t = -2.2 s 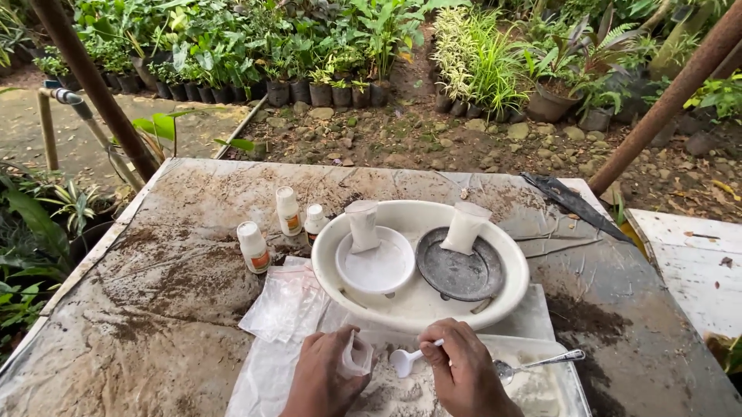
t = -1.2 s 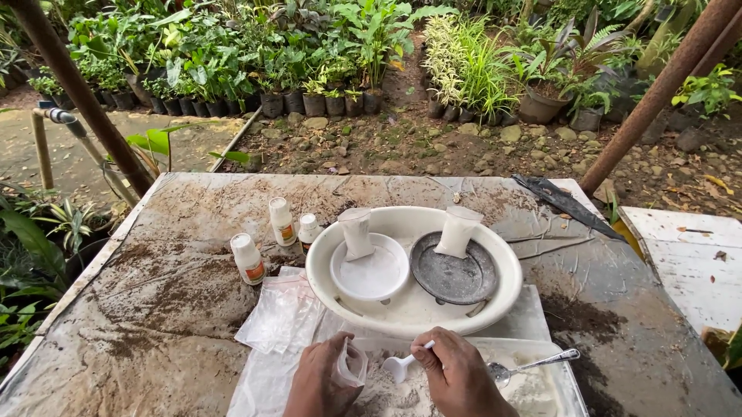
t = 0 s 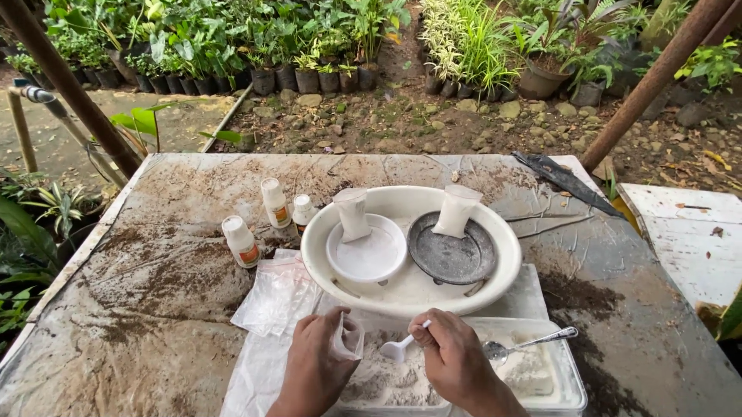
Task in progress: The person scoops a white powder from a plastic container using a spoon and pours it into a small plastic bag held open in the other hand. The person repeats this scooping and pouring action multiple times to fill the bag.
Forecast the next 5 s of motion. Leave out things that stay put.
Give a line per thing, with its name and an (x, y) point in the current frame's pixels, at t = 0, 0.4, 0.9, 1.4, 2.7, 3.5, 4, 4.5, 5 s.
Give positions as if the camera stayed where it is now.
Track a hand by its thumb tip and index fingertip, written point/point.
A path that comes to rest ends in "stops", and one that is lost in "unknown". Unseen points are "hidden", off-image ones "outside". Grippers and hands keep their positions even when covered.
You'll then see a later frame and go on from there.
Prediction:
white plastic spoon: (406, 342) (417, 331) (426, 321) (417, 335) (402, 329) (414, 339) (431, 322) (388, 346) (406, 333)
left hand: (351, 359)/(346, 310) (359, 360)/(348, 309) (366, 363)/(359, 317) (366, 366)/(354, 312) (362, 361)/(356, 323) (363, 365)/(355, 323) (357, 362)/(356, 324) (363, 370)/(356, 323) (359, 349)/(357, 328)
right hand: (416, 330)/(414, 335) (439, 313)/(433, 317) (468, 301)/(455, 310) (450, 340)/(439, 336) (429, 333)/(423, 327) (424, 325)/(422, 326) (457, 304)/(449, 307) (401, 355)/(398, 356) (421, 323)/(418, 327)

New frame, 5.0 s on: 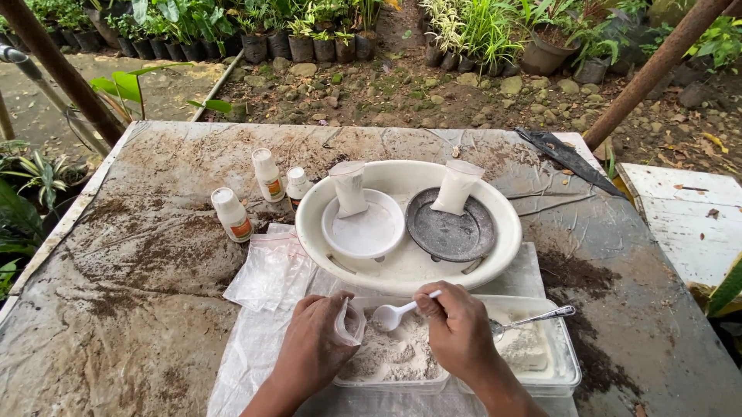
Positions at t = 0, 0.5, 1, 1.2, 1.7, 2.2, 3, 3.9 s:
white plastic spoon: (405, 308) (421, 297) (408, 307) (406, 307) (423, 295) (423, 305) (428, 296) (400, 315)
left hand: (356, 324)/(354, 302) (359, 335)/(354, 305) (359, 327)/(356, 303) (356, 341)/(354, 301) (358, 342)/(355, 302) stops
right hand: (420, 299)/(417, 302) (454, 293)/(446, 286) (424, 302)/(419, 301) (423, 300)/(420, 303) (459, 283)/(449, 282) (451, 299)/(444, 297) (464, 280)/(454, 281) (414, 304)/(410, 307)

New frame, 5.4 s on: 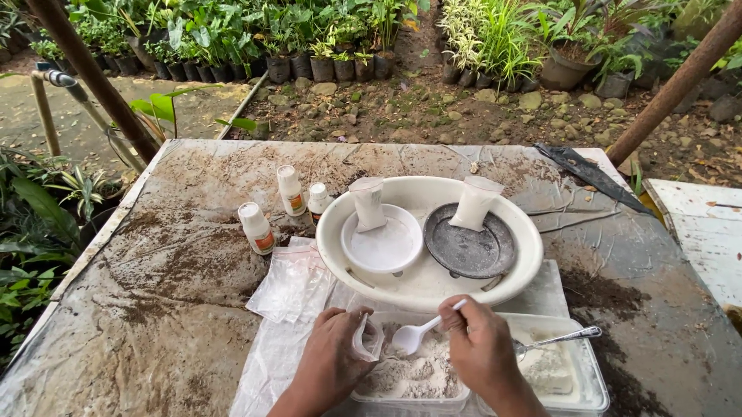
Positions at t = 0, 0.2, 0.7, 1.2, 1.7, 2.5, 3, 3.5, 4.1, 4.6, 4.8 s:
white plastic spoon: (425, 328) (440, 320) (407, 332) (436, 329) (402, 326) (440, 319) (398, 330) (433, 335) (436, 328) stops
left hand: (375, 361)/(373, 316) (381, 360)/(373, 315) (381, 358)/(374, 313) (371, 356)/(364, 311) (381, 366)/(371, 316) (385, 364)/(374, 324) (387, 363)/(379, 319) (387, 348)/(372, 311) (376, 346)/(368, 311) (371, 357)/(367, 317) (369, 358)/(365, 317)
right hand: (444, 312)/(440, 315) (472, 300)/(461, 304) (430, 335)/(425, 332) (452, 319)/(451, 324) (427, 316)/(427, 321) (461, 299)/(461, 312) (413, 322)/(414, 323) (448, 325)/(448, 331) (475, 352)/(473, 328) (447, 324)/(459, 284) (451, 315)/(458, 287)

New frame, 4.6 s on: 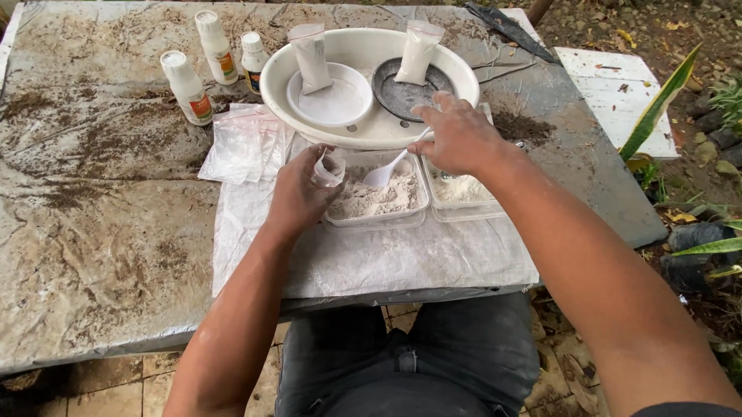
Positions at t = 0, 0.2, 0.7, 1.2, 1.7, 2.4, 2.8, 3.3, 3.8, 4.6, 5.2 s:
white plastic spoon: (397, 161) (394, 159) (383, 157) (380, 151) (387, 150) (390, 155) (390, 158) (388, 157) (383, 152) (398, 136) (390, 160)
left hand: (345, 184)/(335, 150) (343, 185)/(333, 149) (344, 186)/(336, 148) (342, 191)/(336, 149) (341, 191)/(336, 151) (345, 192)/(337, 149) (345, 189)/(337, 148) (344, 186)/(342, 149) (354, 168)/(341, 143) (346, 191)/(339, 150) (350, 195)/(341, 149)
right hand: (409, 146)/(414, 114) (410, 141)/(413, 119) (385, 139)/(387, 141) (384, 135)/(383, 142) (394, 136)/(390, 139) (403, 144)/(399, 143) (403, 144)/(406, 143) (403, 137)/(403, 148) (395, 125)/(396, 133) (429, 101)/(419, 113) (404, 143)/(413, 119)

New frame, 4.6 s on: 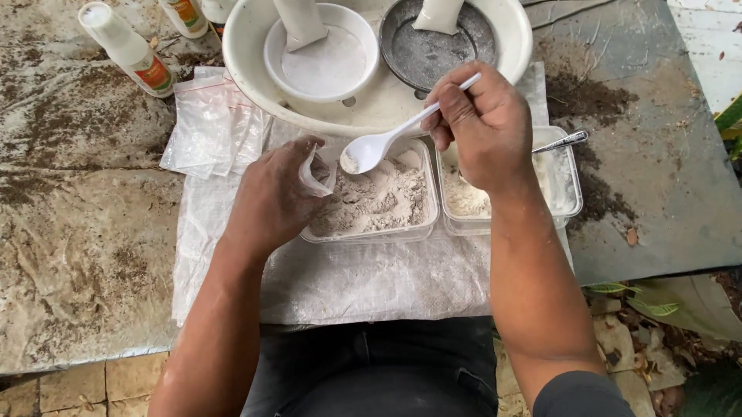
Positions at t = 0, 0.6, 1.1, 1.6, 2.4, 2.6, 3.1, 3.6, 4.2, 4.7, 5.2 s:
white plastic spoon: (401, 127) (391, 157) (402, 173) (402, 173) (358, 146) (345, 148) (365, 159) (371, 161) (371, 158) stops
left hand: (330, 198)/(321, 144) (334, 205)/(323, 144) (327, 197)/(317, 142) (332, 205)/(316, 139) (332, 206)/(319, 146) (339, 205)/(323, 143) (337, 208)/(322, 147) (341, 204)/(334, 146) (333, 214)/(325, 148) (333, 209)/(330, 147) (315, 193)/(330, 144)
right hand: (443, 88)/(427, 106) (403, 147)/(419, 111) (704, 223)/(688, 232) (412, 171)/(446, 135) (368, 147)/(366, 140) (329, 160)/(331, 155) (360, 141)/(370, 146) (374, 151)/(376, 144) (382, 145)/(388, 141) (383, 159)/(389, 154) (387, 157)/(392, 148)

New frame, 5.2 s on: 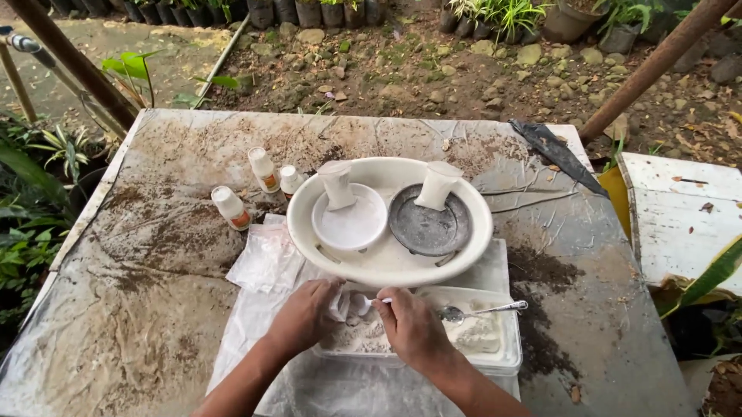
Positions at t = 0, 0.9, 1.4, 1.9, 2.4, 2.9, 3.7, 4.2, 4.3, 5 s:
white plastic spoon: (370, 302) (370, 304) (364, 306) (372, 311) (376, 314) (374, 309) (374, 318) (381, 326) (385, 327) (377, 319)
small clear plastic bag: (339, 305) (336, 309) (338, 312) (323, 312) (327, 324) (331, 322) (334, 319) (278, 309) (279, 306) (319, 326)
left hand: (328, 315)/(344, 283) (335, 334)/(337, 286) (333, 330)/(339, 288) (331, 334)/(330, 290) (333, 340)/(330, 296) (338, 342)/(336, 301) (348, 337)/(339, 299) (310, 311)/(299, 295) (298, 302)/(287, 289) (332, 328)/(326, 304)
right hand: (375, 307)/(380, 301) (384, 307)/(383, 303) (369, 312)/(372, 308) (381, 314)/(381, 311) (386, 318)/(382, 316) (384, 313)/(382, 312) (390, 329)/(384, 320) (405, 340)/(398, 332) (406, 339)/(400, 331) (393, 326)/(388, 322)

